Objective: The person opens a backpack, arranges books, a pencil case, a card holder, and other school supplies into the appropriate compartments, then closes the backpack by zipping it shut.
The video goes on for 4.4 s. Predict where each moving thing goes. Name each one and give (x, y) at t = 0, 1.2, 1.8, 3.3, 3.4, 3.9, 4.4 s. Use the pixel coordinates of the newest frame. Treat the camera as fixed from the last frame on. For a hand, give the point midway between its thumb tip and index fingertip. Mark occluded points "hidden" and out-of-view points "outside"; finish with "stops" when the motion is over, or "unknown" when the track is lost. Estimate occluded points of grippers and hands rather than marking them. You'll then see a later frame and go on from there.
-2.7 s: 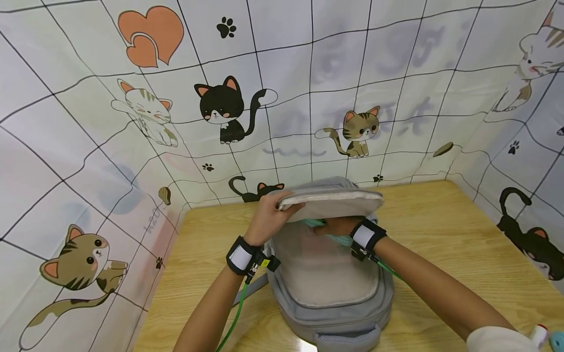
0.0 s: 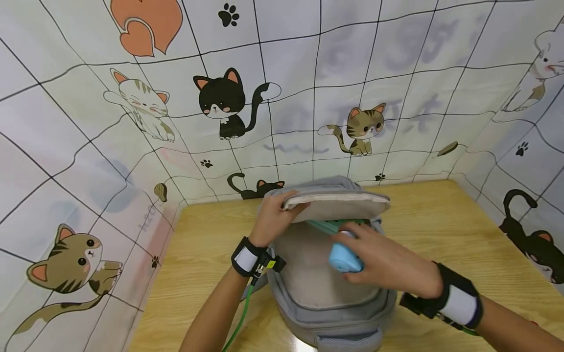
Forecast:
left hand: (313, 202) (307, 216) (307, 251) (270, 234) (269, 234) (270, 245) (274, 269)
right hand: (340, 257) (285, 235) (308, 278) (269, 226) (268, 228) stops

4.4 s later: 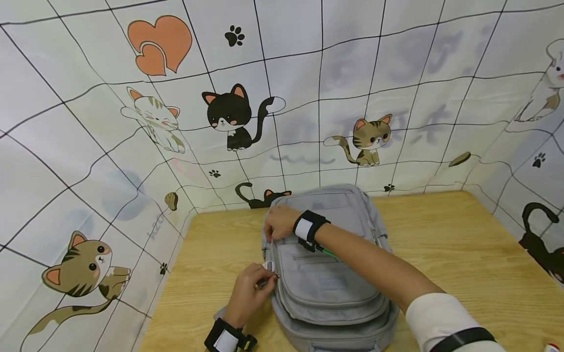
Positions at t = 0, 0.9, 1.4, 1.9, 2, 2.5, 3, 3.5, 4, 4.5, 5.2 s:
left hand: (279, 278) (285, 305) (290, 313) (283, 306) (282, 303) (285, 302) (293, 309) (292, 306) (286, 301) (285, 302) (315, 321)
right hand: (275, 239) (276, 238) (277, 238) (276, 249) (280, 273) (289, 319) (294, 323) (308, 324) (323, 325) (329, 324) (323, 323)

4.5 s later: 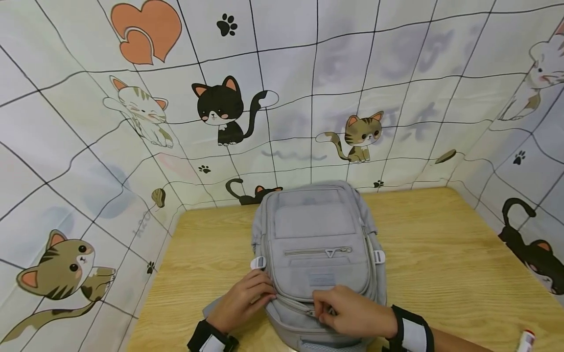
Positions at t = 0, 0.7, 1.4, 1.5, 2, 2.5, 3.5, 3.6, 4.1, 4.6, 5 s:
gray backpack: (319, 263) (319, 264) (317, 264) (317, 264) (317, 265) (322, 265) (324, 269) (325, 270) (324, 271) (320, 273) (320, 275)
left hand: (278, 299) (307, 317) (300, 317) (301, 316) (286, 205) (282, 220) (263, 219) (269, 212) (274, 219) (261, 244) unknown
right hand: (322, 319) (316, 319) (347, 315) (347, 314) (363, 248) (361, 241) (363, 234) (370, 244) (370, 248) (352, 231) (343, 225)

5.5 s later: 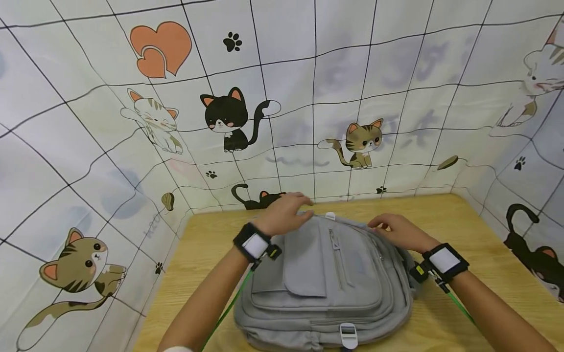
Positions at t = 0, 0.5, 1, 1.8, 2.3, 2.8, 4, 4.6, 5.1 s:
left hand: (317, 211) (378, 242) (383, 245) (360, 220) (362, 225) (355, 218) (311, 214) (300, 216) (301, 214)
right hand: (373, 228) (389, 268) (391, 269) (391, 269) (380, 249) (378, 243) stops

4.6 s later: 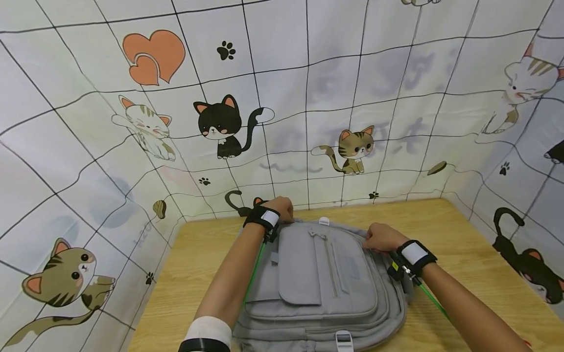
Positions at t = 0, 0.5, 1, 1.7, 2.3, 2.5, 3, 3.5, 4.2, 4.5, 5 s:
left hand: (295, 222) (295, 220) (294, 235) stops
right hand: (373, 248) (373, 247) (305, 221) (297, 224) (319, 222) (316, 223) (322, 223) (335, 225) (351, 231) (357, 235) (365, 244)

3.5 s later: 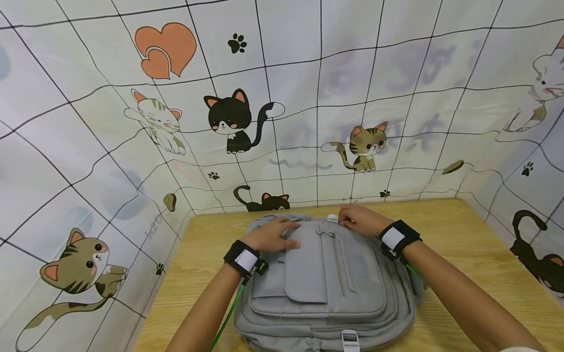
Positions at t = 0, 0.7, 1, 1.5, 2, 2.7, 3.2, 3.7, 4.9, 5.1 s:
right hand: (344, 224) (361, 230) (366, 234) (375, 244) (380, 252) (383, 265) (361, 223) (355, 230) (345, 217) (342, 219)

